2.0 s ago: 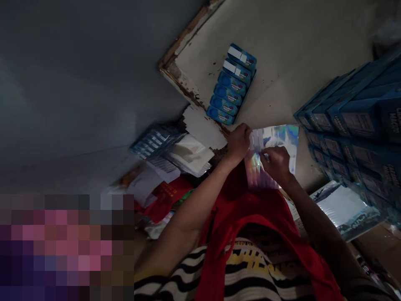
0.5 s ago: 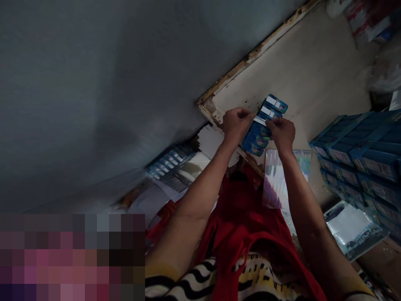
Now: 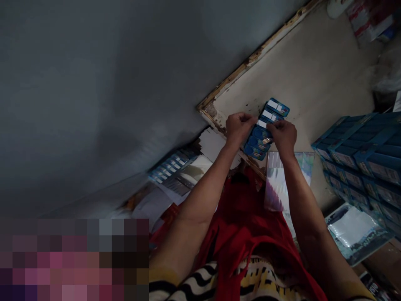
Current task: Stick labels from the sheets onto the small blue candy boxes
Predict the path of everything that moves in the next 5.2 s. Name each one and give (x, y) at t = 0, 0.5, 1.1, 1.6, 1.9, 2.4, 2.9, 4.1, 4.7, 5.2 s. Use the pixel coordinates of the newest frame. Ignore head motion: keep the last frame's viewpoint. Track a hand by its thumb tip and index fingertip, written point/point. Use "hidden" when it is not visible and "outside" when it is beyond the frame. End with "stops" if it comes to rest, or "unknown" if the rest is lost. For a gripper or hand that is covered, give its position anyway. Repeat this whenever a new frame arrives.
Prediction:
holographic label sheet: (288, 181) (288, 181) (288, 181) (288, 181) (288, 181) (289, 184) (292, 188) (294, 178) stops
small silver label: (267, 140) (278, 146) (266, 153) (256, 133) stops
small silver label: hidden hidden hidden hidden hidden hidden hidden (283, 161) (293, 163) (289, 167)
left hand: (256, 118)/(253, 120) (251, 120)/(245, 122) (260, 145)/(253, 148) (251, 126)/(246, 129) (255, 127)/(250, 129) (268, 175)/(265, 173) (283, 162)/(282, 162) (279, 156)/(279, 158) (285, 156)/(288, 157) (295, 161)/(286, 161)
right hand: (269, 125)/(270, 128) (278, 123)/(288, 133) (271, 144)/(279, 144) (267, 132)/(271, 127) (268, 130)/(272, 126) (295, 160)/(294, 151) (294, 165)/(291, 157) (287, 169)/(282, 164) (306, 169)/(304, 171) (306, 171)/(305, 172)

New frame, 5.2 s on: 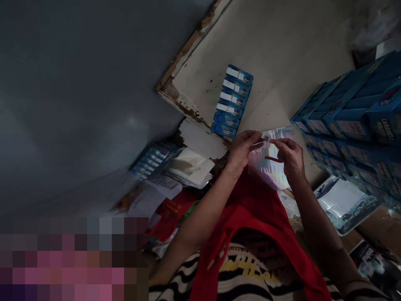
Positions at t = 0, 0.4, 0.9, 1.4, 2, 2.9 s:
small silver label: (262, 141) (227, 124) (223, 119) (225, 118) (217, 116) (217, 116)
small silver label: (272, 159) (239, 147) (229, 140) (232, 144) (217, 141) (215, 128)
left hand: (263, 132)/(258, 136) (215, 119)/(214, 123) (210, 113)/(209, 115) (212, 115)/(201, 115) (211, 140)/(211, 145) (209, 123)/(207, 125)
right hand: (275, 141)/(276, 144) (233, 122)/(237, 128) (228, 117)/(229, 123) (230, 116)/(243, 122) (220, 118)/(235, 121) (225, 127)/(231, 128)

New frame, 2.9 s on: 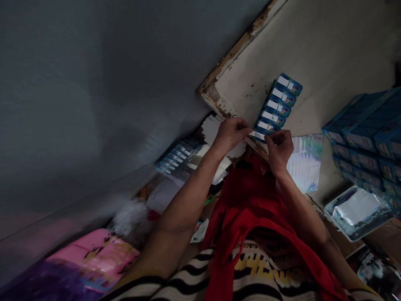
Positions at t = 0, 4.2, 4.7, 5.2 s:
holographic label sheet: (301, 163) hidden (297, 181) (297, 181)
clear plastic bag: hidden (207, 164) (218, 180) (309, 202)
small silver label: (258, 135) (286, 78) hidden hidden
left hand: (252, 130)/(249, 131) (218, 169)/(218, 169) (220, 181)/(217, 181) (247, 179)/(215, 163)

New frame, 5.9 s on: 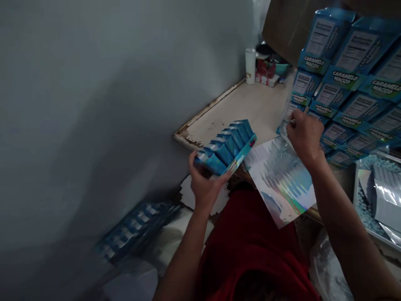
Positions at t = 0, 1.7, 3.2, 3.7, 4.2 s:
tray of small blue candy boxes: (226, 149) (261, 179) (261, 171) stops
clear plastic bag: (289, 113) (267, 138) (261, 132) (258, 131) (254, 130)
left hand: (229, 169)/(196, 151) (246, 204)/(249, 187) (245, 162)/(252, 154) unknown
right hand: (291, 121)/(286, 118) (273, 154)/(267, 153) (279, 157)/(275, 160) unknown

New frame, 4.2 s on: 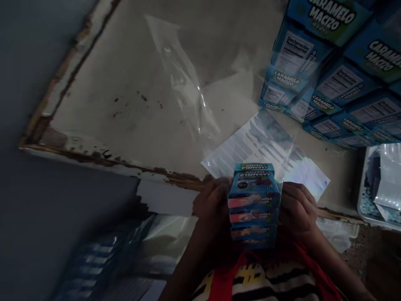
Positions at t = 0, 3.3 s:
tray of small blue candy boxes: (254, 206) (265, 192)
clear plastic bag: (222, 113) (266, 187)
right hand: (279, 199)/(271, 197) (273, 246)/(288, 191)

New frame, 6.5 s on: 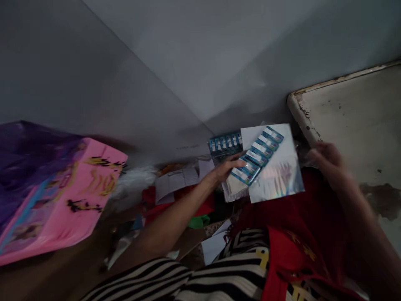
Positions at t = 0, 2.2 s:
holographic label sheet: (274, 166) (262, 178)
tray of small blue candy boxes: (258, 156) (215, 133)
clear plastic bag: (258, 156) (215, 133)
left hand: (248, 165)/(255, 155) (234, 178)/(236, 155)
right hand: (311, 149)/(314, 144) (287, 160)/(292, 161)

